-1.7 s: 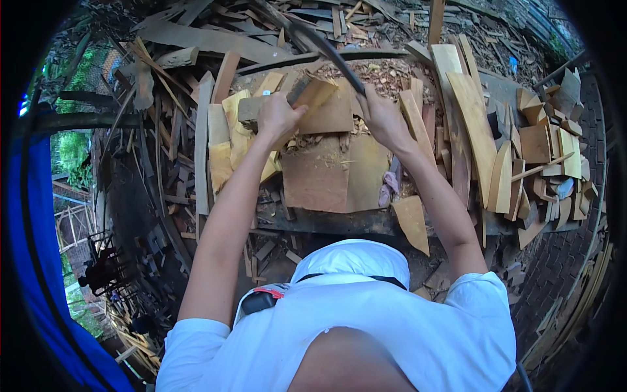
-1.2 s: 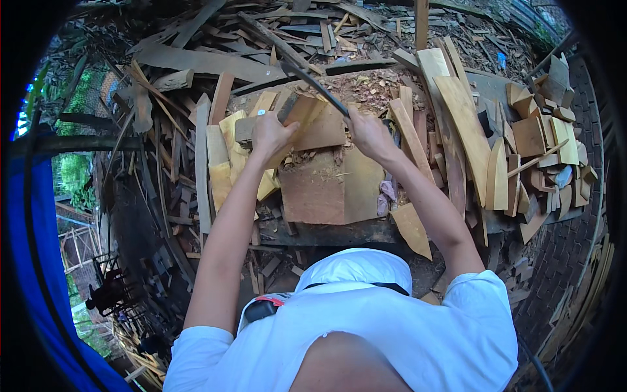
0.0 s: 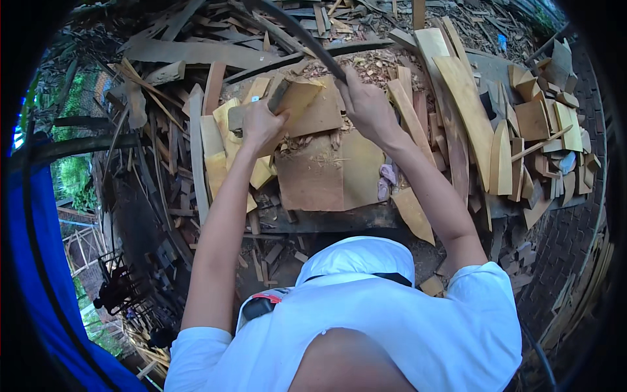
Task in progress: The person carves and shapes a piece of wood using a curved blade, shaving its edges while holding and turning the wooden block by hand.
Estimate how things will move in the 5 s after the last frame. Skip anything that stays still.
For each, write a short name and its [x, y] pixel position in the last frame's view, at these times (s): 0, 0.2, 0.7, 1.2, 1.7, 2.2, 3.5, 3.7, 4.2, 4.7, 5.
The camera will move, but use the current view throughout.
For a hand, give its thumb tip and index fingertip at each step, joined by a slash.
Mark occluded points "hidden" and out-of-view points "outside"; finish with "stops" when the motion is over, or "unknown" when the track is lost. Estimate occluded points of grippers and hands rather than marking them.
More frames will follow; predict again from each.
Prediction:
long-handled curved blade: [338, 73] [345, 100] [341, 79] [340, 57] [336, 66] [344, 100] [428, 129] [428, 129] [428, 129] [426, 133] [427, 138]
yellow wooden block: [292, 103] [294, 102] [298, 100] [297, 101] [295, 101] [296, 104] [309, 134] [312, 139] [306, 158] [291, 107] [287, 110]
left hand: [291, 114]/[279, 108] [294, 109]/[280, 104] [296, 109]/[282, 106] [293, 111]/[278, 110] [289, 112]/[277, 109] [292, 113]/[280, 107] [315, 160]/[314, 126] [321, 166]/[319, 129] [306, 160]/[304, 139] [287, 117]/[279, 104] [295, 109]/[289, 102]
right hand: [342, 94]/[349, 92] [350, 111]/[355, 109] [349, 98]/[354, 94] [337, 78]/[344, 74] [337, 82]/[345, 82] [344, 108]/[350, 110] [384, 136]/[384, 130] [358, 136]/[358, 132] [346, 148]/[339, 134] [431, 154]/[435, 145] [425, 156]/[435, 149]

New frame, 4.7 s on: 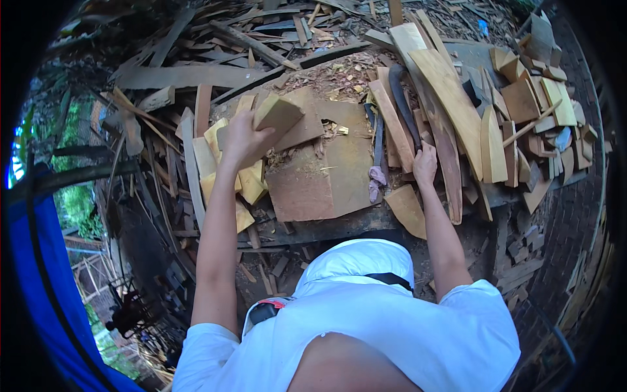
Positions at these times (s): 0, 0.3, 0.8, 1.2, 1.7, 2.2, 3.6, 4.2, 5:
long-handled curved blade: [412, 129] [413, 134] [408, 129] [307, 105] [302, 111] [301, 92] [321, 119] [325, 116] [328, 122]
yellow wooden block: [271, 123] [268, 126] [266, 128] [278, 132] [275, 128] [281, 127] [279, 125] [287, 125] [281, 125]
left hand: [269, 133]/[260, 122] [275, 125]/[270, 118] [274, 126]/[266, 123] [282, 131]/[276, 124] [282, 130]/[276, 126] [289, 131]/[278, 128] [290, 132]/[278, 130] [293, 131]/[280, 131] [287, 131]/[277, 125]
right hand: [420, 149]/[423, 140] [414, 153]/[423, 144] [410, 151]/[411, 138] [318, 122]/[320, 111] [323, 131]/[313, 110] [313, 113]/[314, 102] [325, 131]/[328, 127] [328, 129]/[331, 133] [338, 137]/[340, 127]

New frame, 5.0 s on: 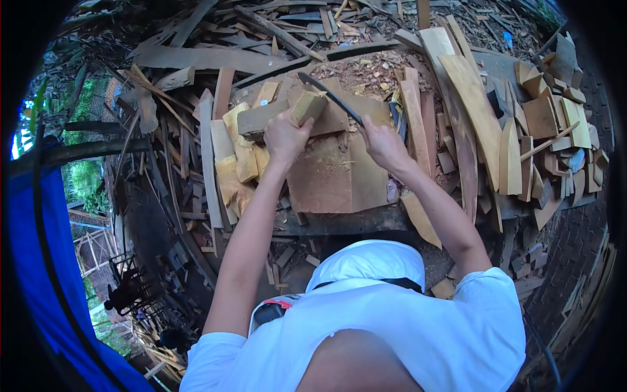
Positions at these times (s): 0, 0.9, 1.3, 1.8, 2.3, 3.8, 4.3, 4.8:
long-handled curved blade: [355, 116] [335, 88] [339, 108] [340, 105] [334, 102] [349, 111] stops
yellow wooden block: [307, 114] [305, 113] [300, 112] [304, 107] [295, 106] [300, 112] [302, 110] [301, 107]
right hand: [363, 132]/[366, 122] [338, 110]/[345, 104] [342, 119]/[348, 116] [351, 123]/[351, 114] [339, 115]/[346, 109] [354, 124]/[359, 120] [357, 128]/[358, 117] [350, 124]/[353, 113]

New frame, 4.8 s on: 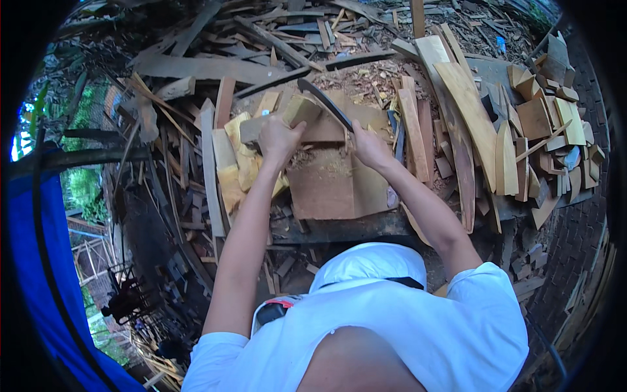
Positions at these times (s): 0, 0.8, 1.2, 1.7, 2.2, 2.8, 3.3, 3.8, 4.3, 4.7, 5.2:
long-handled curved blade: [345, 122] [325, 93] [333, 116] [339, 122] [339, 119] [338, 117] [316, 102] [320, 96] [310, 101] [325, 119] [328, 116]
yellow wooden block: [299, 118] [290, 126] [292, 128] [294, 125] [295, 124] [294, 124] [292, 125] [292, 124] [290, 125] [285, 123] [292, 118]
right hand: [347, 133]/[350, 122] [332, 112]/[336, 106] [341, 124]/[343, 119] [345, 133]/[347, 127] [347, 130]/[347, 122] [344, 128]/[345, 122] [327, 120]/[332, 113] [324, 117]/[331, 107] [321, 117]/[326, 108] [331, 131]/[335, 127] [336, 130]/[338, 122]

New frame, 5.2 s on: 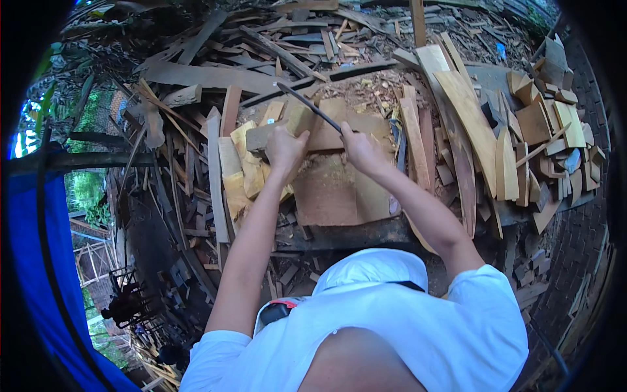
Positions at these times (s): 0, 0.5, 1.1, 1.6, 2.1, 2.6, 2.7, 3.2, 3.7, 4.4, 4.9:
long-handled curved blade: [334, 124] [315, 100] [319, 111] [317, 122] [340, 130] [333, 129] [338, 130] [322, 121] [319, 112] [416, 120] [439, 141]
yellow wooden block: [299, 125] [298, 131] [293, 136] [289, 137] [297, 131] [293, 135] [298, 132] [292, 138] [292, 138] [299, 130] [302, 131]
right hand: [341, 137]/[343, 130] [327, 123]/[327, 110] [330, 124]/[335, 117] [332, 128]/[331, 122] [347, 140]/[351, 135] [338, 137]/[342, 129] [348, 141]/[350, 135] [338, 131]/[341, 125] [328, 127]/[334, 122] [419, 139]/[422, 129] [344, 103]/[351, 100]

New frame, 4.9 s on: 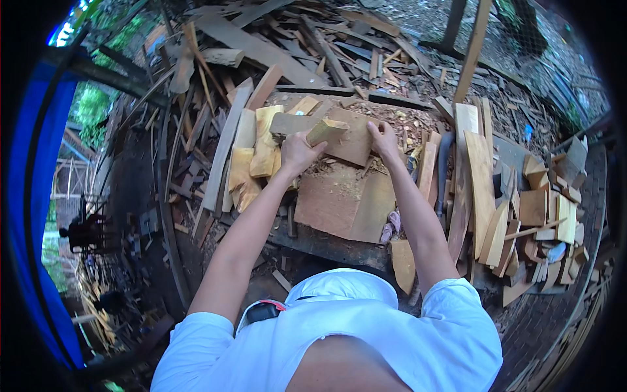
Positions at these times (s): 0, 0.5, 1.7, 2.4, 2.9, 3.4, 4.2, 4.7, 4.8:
yellow wooden block: [324, 135] [284, 212] [333, 204] [334, 205] [303, 215] [329, 201] [346, 196] [336, 198] [336, 192]
thin brown square board: [350, 138] [337, 203] [372, 197] stops
left hand: [324, 145]/[316, 136] [276, 207]/[273, 193] outside [139, 386]/[146, 389] [139, 388]/[145, 386] outside/[154, 383] outside [219, 361]/[238, 351] [299, 284]/[323, 258]
right hand: [372, 125]/[379, 125] [356, 189]/[365, 180] [368, 213]/[376, 207] [367, 212]/[376, 204] [328, 235]/[340, 225] [352, 242]/[349, 238] [365, 224]/[373, 214] [344, 224]/[356, 214] [338, 221]/[352, 216]

